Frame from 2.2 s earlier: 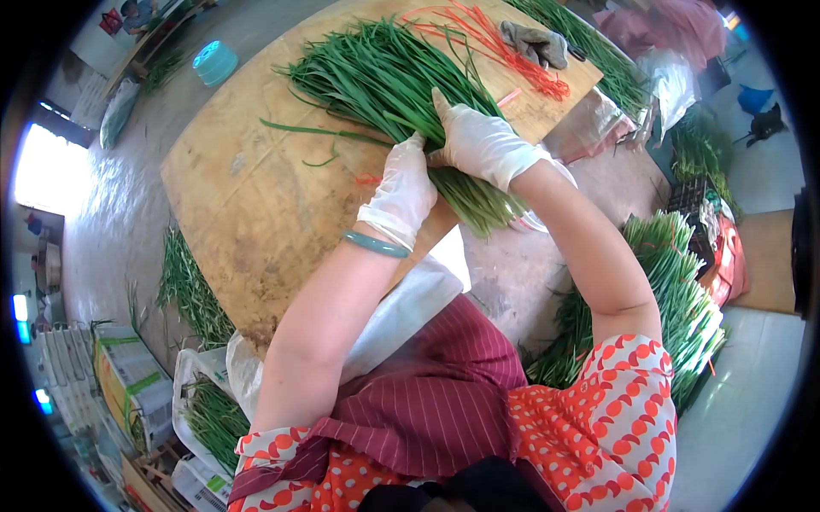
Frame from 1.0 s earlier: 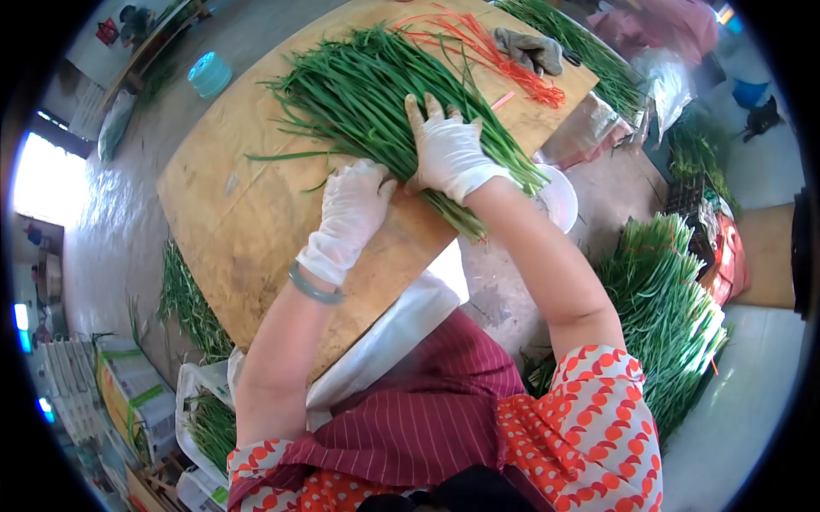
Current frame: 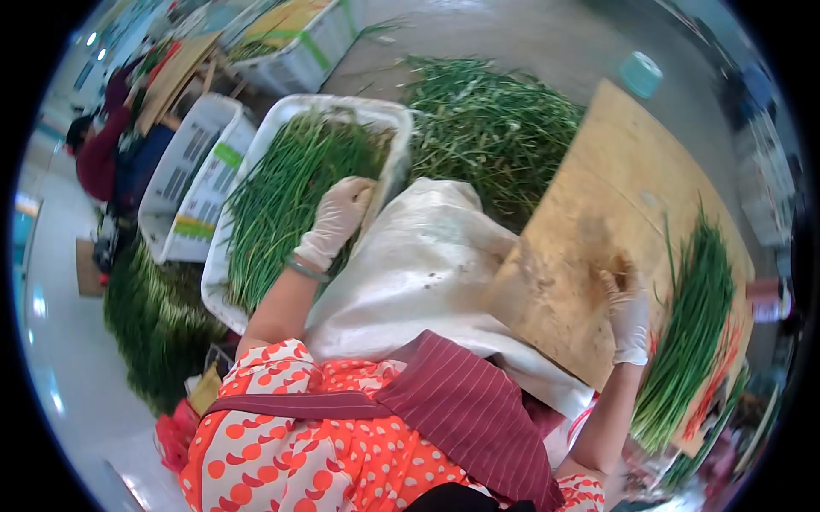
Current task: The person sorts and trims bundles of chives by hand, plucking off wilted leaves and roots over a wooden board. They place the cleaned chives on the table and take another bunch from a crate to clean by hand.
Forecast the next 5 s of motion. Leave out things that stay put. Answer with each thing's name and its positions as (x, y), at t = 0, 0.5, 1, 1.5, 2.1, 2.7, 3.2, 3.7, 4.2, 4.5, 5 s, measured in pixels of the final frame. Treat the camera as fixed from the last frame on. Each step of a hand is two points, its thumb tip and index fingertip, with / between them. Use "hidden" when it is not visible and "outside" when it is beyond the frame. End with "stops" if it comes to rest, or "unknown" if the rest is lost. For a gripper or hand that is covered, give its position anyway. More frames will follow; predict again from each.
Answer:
bunch of chives with wilted leaves: hidden hidden hidden (253, 241) (255, 254) (251, 252) (254, 253) (249, 248) (271, 239) (275, 239) (267, 237)
left hand: (369, 199)/(373, 193) (287, 322)/(267, 306) (250, 295)/(227, 280) (252, 291)/(248, 289) (259, 297)/(246, 290) (254, 304)/(245, 300) (252, 307)/(247, 305) (255, 306)/(255, 299) (273, 294)/(273, 288) (278, 290)/(269, 290) (253, 306)/(244, 289)
right hand: (604, 277)/(612, 261) (505, 207)/(504, 184) (500, 207)/(503, 185) (496, 206)/(499, 187) (496, 206)/(496, 189) (497, 205)/(497, 189) (498, 205)/(497, 190) (275, 268)/(288, 267) (288, 280)/(288, 287) (290, 281)/(290, 288) (283, 268)/(288, 271)

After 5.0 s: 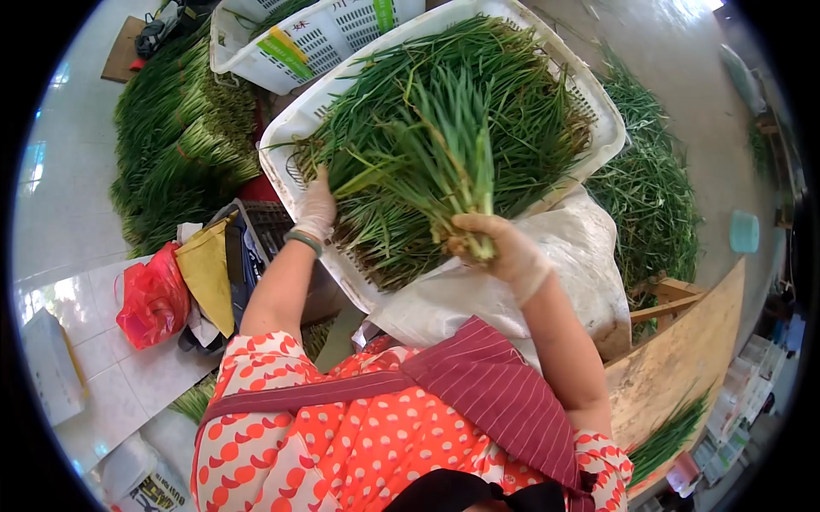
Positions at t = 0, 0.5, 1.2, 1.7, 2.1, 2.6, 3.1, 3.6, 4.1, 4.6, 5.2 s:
bunch of chives with wilted leaves: (451, 160) (554, 168) (734, 329) (685, 362) (693, 356) (701, 342) (731, 367) (728, 461) (720, 457) (721, 466) (759, 364)
left hand: (327, 193)/(325, 165) (411, 208)/(411, 183) (736, 331)/(732, 340) (699, 355)/(695, 354) (711, 357)/(692, 349) (696, 318)/(690, 306) (741, 378)/(737, 359) unknown
right hand: (457, 221)/(451, 222) (587, 264)/(550, 241) (672, 432)/(672, 395) (675, 402)/(672, 394) (667, 377)/(692, 367) (667, 383)/(694, 378) (708, 383)/(724, 367) (726, 469)/(740, 449) (737, 438)/(750, 432) (725, 455)/(737, 444) (665, 376)/(684, 367)

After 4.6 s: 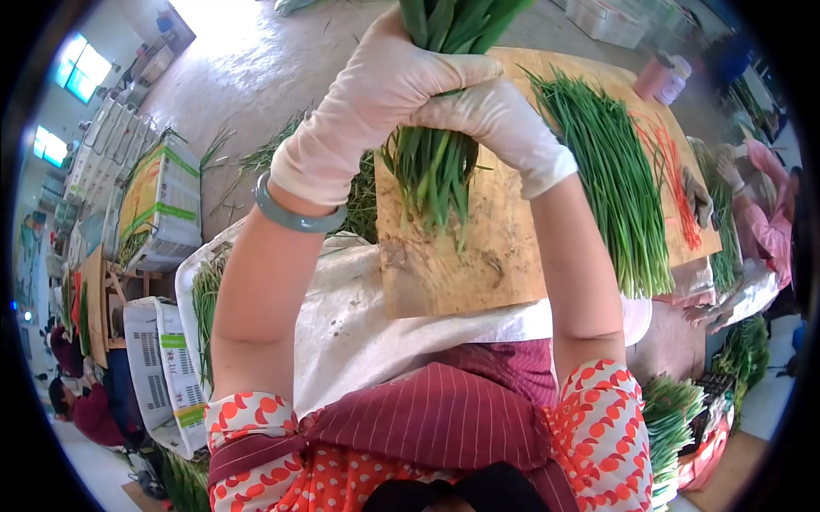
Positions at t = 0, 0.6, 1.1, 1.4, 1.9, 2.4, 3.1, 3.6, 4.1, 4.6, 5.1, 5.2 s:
bunch of chives with wilted leaves: (442, 96) (312, 101) (211, 139) (178, 174) (193, 186) (184, 222) (182, 255) (163, 225) (171, 256) (155, 255) (176, 268) (175, 277)
left hand: (496, 58)/(483, 23) (288, 36)/(293, 37) (146, 110)/(149, 111) (101, 166)/(104, 162) (133, 199)/(135, 186) (114, 238)/(110, 223) (115, 274)/(109, 263) (111, 237)/(107, 225) (97, 281)/(95, 278) (96, 290)/(93, 278) (97, 294)/(93, 288) (100, 301)/(96, 298)
right hand: (403, 111)/(409, 74) (407, 215)/(415, 175) (402, 239)/(409, 181) (300, 157)/(302, 119) (311, 100)/(305, 93) (309, 153)/(306, 143) (370, 62)/(368, 58) (246, 118)/(241, 110) (311, 104)/(317, 91) (219, 212)/(224, 198) (285, 144)/(276, 156) (345, 102)/(327, 111)

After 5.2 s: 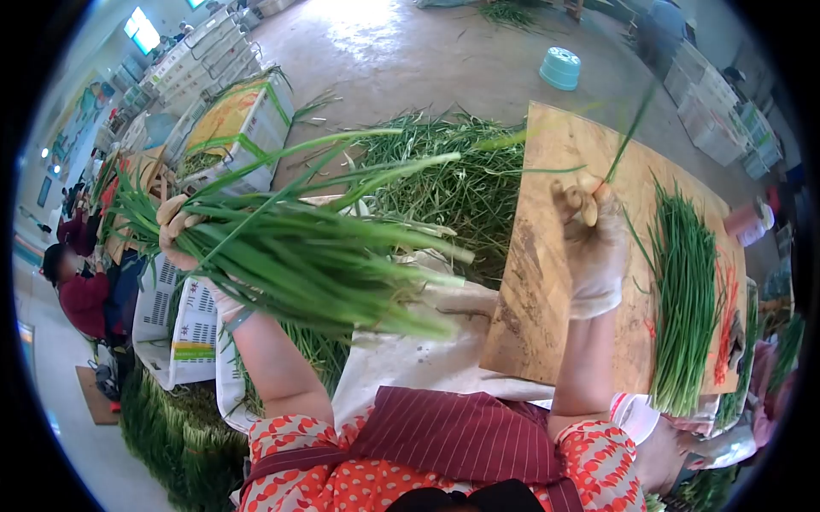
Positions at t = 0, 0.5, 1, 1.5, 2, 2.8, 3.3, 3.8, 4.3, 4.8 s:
bunch of chives with wilted leaves: (282, 250) (282, 255) (294, 249) (291, 252) (296, 246) (293, 255) (274, 273) (299, 233) (304, 209) (322, 209)
left hand: (164, 234)/(159, 228) (171, 228)/(169, 220) (168, 239)/(165, 229) (168, 234)/(164, 230) (167, 230)/(162, 228) (175, 218)/(172, 226) (143, 237)/(142, 234) (174, 233)/(178, 218) (191, 217)/(197, 204) (218, 210)/(219, 196)
right hand: (600, 192)/(574, 186) (417, 196)/(409, 197) (463, 163)/(448, 168) (413, 259)/(404, 259) (432, 228)/(411, 235) (432, 221)/(428, 195) (456, 216)/(456, 198) (425, 195)/(406, 200) (409, 232)/(402, 191) (419, 207)/(412, 193)

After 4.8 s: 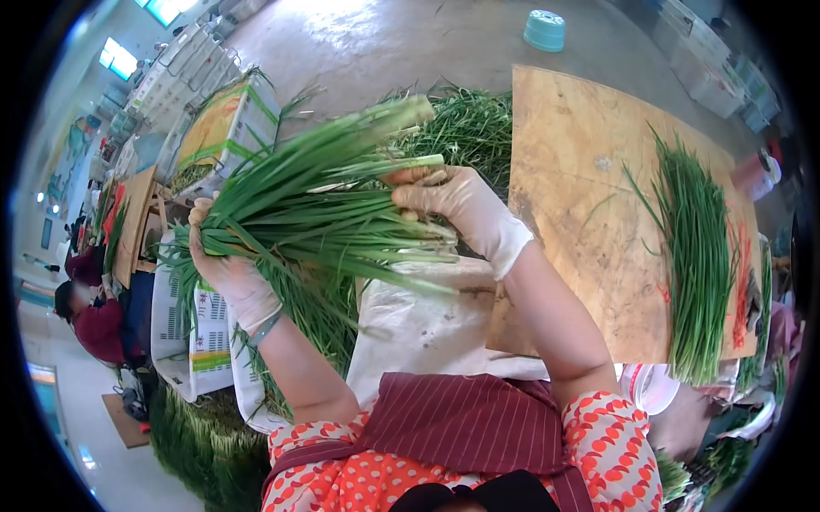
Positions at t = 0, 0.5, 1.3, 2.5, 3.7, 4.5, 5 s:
bunch of chives with wilted leaves: (305, 207) (289, 204) (293, 210) (287, 221) (281, 232) (299, 231) (272, 235)
left hand: (204, 224)/(203, 210) (185, 241)/(181, 222) (188, 238)/(186, 226) (178, 246)/(178, 233) (167, 256)/(171, 242) (182, 244)/(190, 220) (167, 258)/(167, 252)
right hand: (402, 192)/(395, 177) (471, 187)/(458, 177) (374, 144)/(362, 165) (420, 135)/(407, 149) (389, 174)/(380, 175) (399, 226)/(381, 202) (508, 174)/(494, 181)

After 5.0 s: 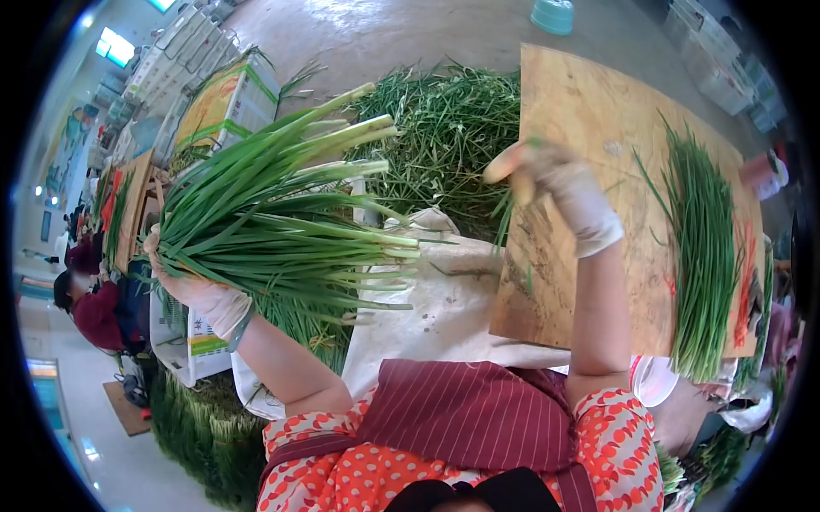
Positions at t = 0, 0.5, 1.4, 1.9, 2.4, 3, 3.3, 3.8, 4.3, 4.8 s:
bunch of chives with wilted leaves: (266, 215) (276, 214) (275, 183) (280, 179) (301, 162) (317, 133) (313, 132) (311, 136) (319, 140) (309, 129)
left hand: (158, 244)/(157, 237) (163, 233)/(159, 235) (176, 209)/(178, 198) (181, 196)/(182, 192) (194, 166)/(205, 137) (208, 138)/(210, 122) (210, 144)/(207, 133) (202, 152)/(205, 136) (204, 157)/(206, 138) (195, 170)/(194, 154)
right hand: (523, 152)/(506, 159) (382, 199)/(379, 194) (394, 207)/(386, 188) (402, 206)/(401, 150) (437, 113)/(433, 127) (520, 107)/(530, 89) (492, 139)/(520, 104) (405, 152)/(401, 147) (588, 109)/(566, 107) (453, 129)/(438, 132)

